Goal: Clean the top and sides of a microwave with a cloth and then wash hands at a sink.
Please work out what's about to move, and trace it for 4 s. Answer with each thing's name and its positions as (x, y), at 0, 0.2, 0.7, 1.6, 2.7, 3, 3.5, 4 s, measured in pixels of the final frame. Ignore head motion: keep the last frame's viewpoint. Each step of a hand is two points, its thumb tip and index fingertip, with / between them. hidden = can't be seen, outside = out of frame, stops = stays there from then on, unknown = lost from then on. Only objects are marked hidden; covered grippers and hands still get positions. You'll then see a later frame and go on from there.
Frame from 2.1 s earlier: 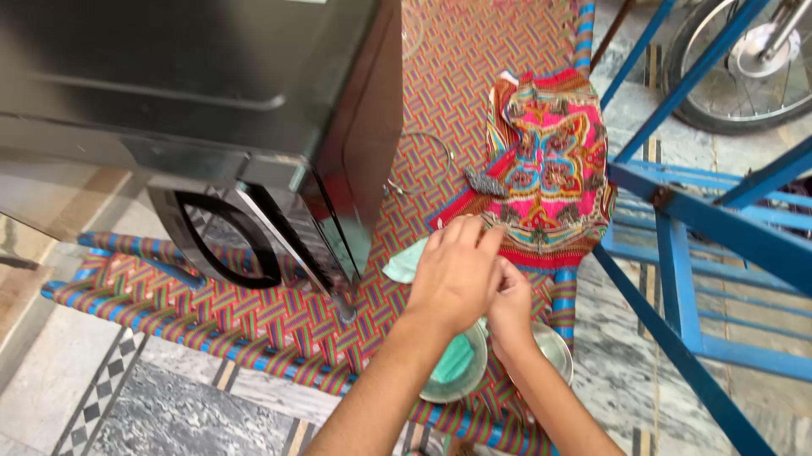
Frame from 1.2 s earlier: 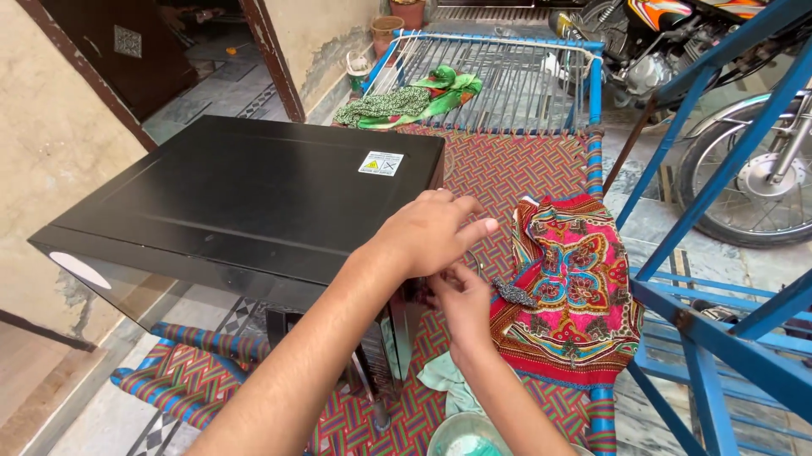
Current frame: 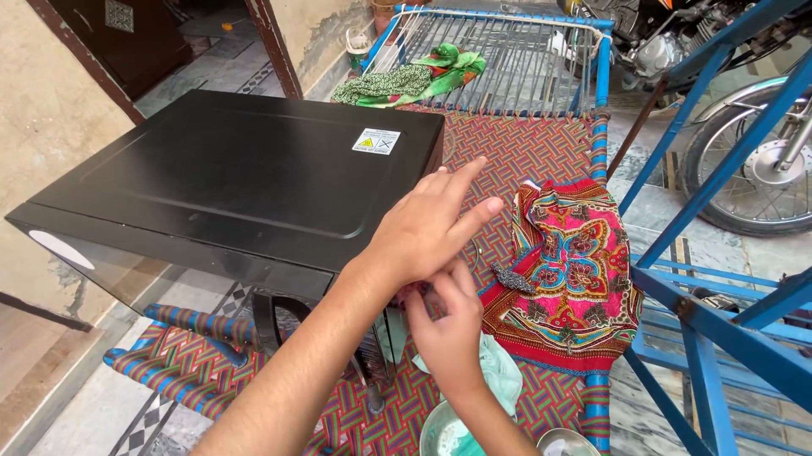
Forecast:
dark red patterned rag: (412, 294) (406, 315) (432, 229) (435, 213) (435, 280) (454, 321) (495, 412) (495, 412)
left hand: (494, 206)/(476, 159) (499, 213)/(480, 166) (480, 172)/(481, 139) (481, 121)/(464, 100) (564, 240)/(535, 192) (530, 364)/(506, 299) (504, 376)/(481, 319) (503, 363)/(483, 310)
right hand: (409, 285)/(407, 270) (414, 324)/(408, 299) (425, 229)/(422, 210) (438, 225)/(434, 198) (442, 302)/(442, 281) (484, 353)/(487, 332) (519, 406)/(511, 397) (517, 372)/(522, 357)

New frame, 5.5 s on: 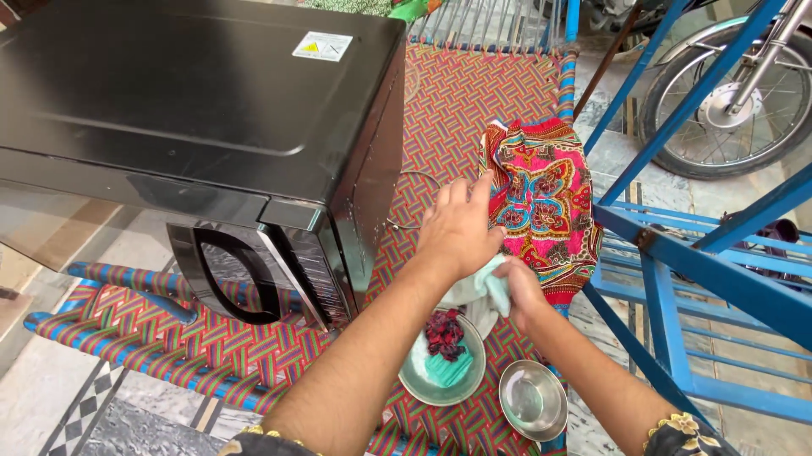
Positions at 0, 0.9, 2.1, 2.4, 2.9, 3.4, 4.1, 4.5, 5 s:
light mint-green cloth: (483, 289) (384, 174) (280, 201) (217, 215) hidden hidden hidden hidden hidden
left hand: (502, 234)/(485, 169) (453, 154)/(429, 92) (442, 115)/(401, 55) (437, 123)/(397, 61) (426, 134)/(418, 74) (395, 110)/(415, 87) (398, 100)/(407, 72) (395, 100)/(405, 73) (397, 107)/(401, 67)
right hand: (492, 271)/(484, 261) (461, 157)/(444, 142) (383, 152)/(387, 126) (373, 164)/(385, 131) (353, 186)/(356, 155) (327, 199)/(327, 173) (326, 204)/(328, 180) (341, 252)/(356, 216) (349, 150)/(352, 136)

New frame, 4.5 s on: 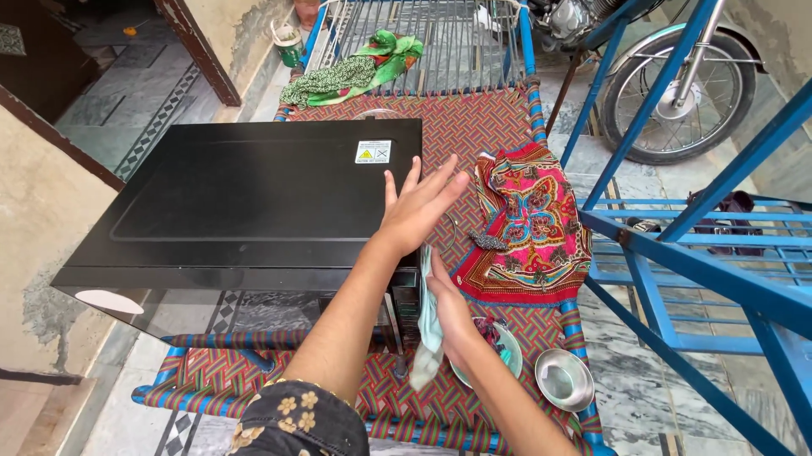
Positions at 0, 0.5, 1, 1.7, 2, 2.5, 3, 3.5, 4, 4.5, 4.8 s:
light mint-green cloth: (428, 317) (425, 274) (429, 276) (436, 264) (440, 250) (439, 194) (424, 163) (422, 199) (396, 233) (425, 231) (436, 214)
left hand: (464, 183)/(452, 157) (465, 187)/(449, 154) (459, 188)/(442, 152) (445, 167)/(425, 138) (445, 154)/(425, 127) (431, 146)/(409, 121) (425, 143)/(401, 115) (411, 140)/(386, 115) (380, 140)/(368, 118) (422, 151)/(399, 121) (435, 159)/(407, 127)
right hand: (429, 279)/(427, 252) (429, 213)/(419, 200) (413, 206)/(412, 184) (405, 224)/(408, 190) (406, 208)/(417, 168) (404, 164)/(404, 138) (396, 186)/(396, 150) (383, 233)/(378, 194) (398, 299)/(367, 282) (418, 257)/(398, 234) (426, 233)/(407, 208)

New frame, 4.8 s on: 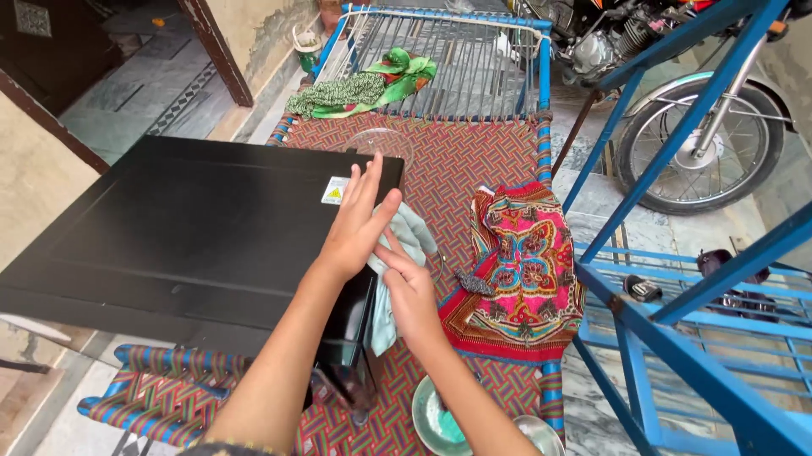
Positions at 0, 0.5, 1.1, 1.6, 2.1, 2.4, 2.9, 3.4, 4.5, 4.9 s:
light mint-green cloth: (401, 253) (407, 215) (408, 267) (393, 293) (416, 210) (398, 285) (419, 232) (399, 291) (352, 359) (360, 383)
left hand: (398, 195)/(377, 155) (406, 207)/(383, 168) (422, 221)/(397, 175) (425, 224)/(398, 173) (428, 226)/(398, 178) (426, 226)/(396, 176) (430, 231)/(400, 182) (430, 229)/(399, 182) (409, 269)/(389, 219) (409, 268)/(385, 216)
right hand: (387, 274)/(369, 243) (382, 210)/(388, 180) (390, 267)/(394, 236) (401, 258)/(401, 238) (404, 201)/(406, 179) (409, 234)/(392, 224) (403, 234)/(408, 203) (400, 221)/(403, 198) (347, 366)/(357, 317) (365, 382)/(373, 346)

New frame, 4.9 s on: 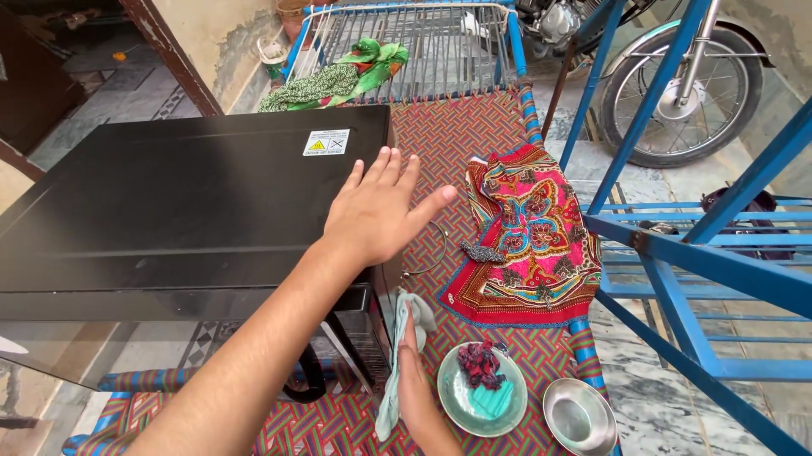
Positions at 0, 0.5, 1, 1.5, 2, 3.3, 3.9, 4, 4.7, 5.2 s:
light mint-green cloth: (401, 348) (394, 299) (400, 331) (401, 291) (400, 248) (405, 283) (403, 260) (394, 264) outside (302, 318)
left hand: (449, 193)/(409, 154) (449, 194)/(406, 152) (446, 191)/(404, 151) (445, 191)/(412, 148) (427, 141)/(392, 111) (430, 132)/(380, 111) (393, 110)/(399, 119) (393, 136)/(399, 135) (295, 320)/(321, 270) (240, 318)/(243, 277)
right hand: (407, 345)/(408, 308) (379, 293)/(399, 240) (387, 332)/(403, 285) (396, 270)/(391, 255) (404, 238)/(376, 228) (412, 238)/(385, 246) (406, 247)/(400, 221) (393, 273)/(396, 227) (399, 404)/(405, 373) (326, 319)/(330, 249)

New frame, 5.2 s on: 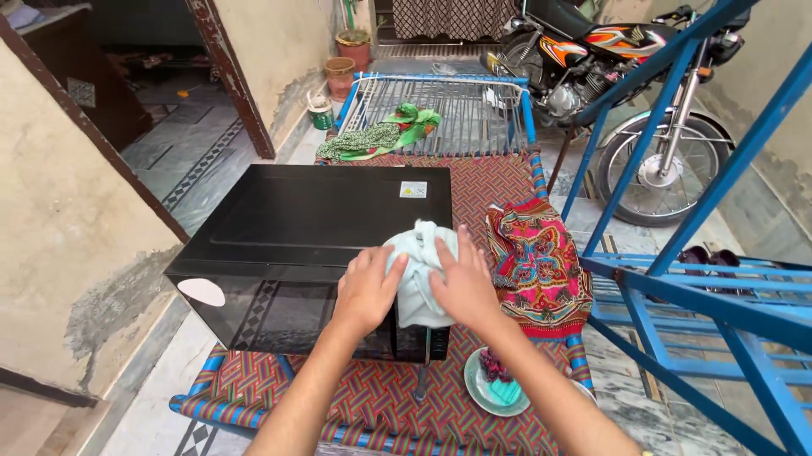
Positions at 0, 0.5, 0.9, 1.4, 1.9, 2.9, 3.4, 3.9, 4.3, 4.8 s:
light mint-green cloth: (421, 270) (396, 264) (349, 280) (407, 238) (423, 196) (322, 227) (401, 192) (281, 183) (304, 217) (213, 260)
left hand: (403, 260)/(390, 247) (344, 281)/(333, 267) (312, 248)/(307, 234) (364, 223)/(362, 204) (386, 195)/(378, 177) (291, 185)/(280, 167) (298, 191)/(283, 171) (284, 187)/(265, 166) (222, 180)/(236, 175) (136, 195)/(180, 204)
right hand: (435, 270)/(438, 236) (352, 282)/(355, 247) (330, 270)/(317, 244) (400, 235)/(405, 209) (403, 193)/(411, 173) (289, 229)/(293, 208) (386, 190)/(394, 170) (269, 191)/(264, 170) (290, 217)/(299, 194) (182, 265)/(198, 236)

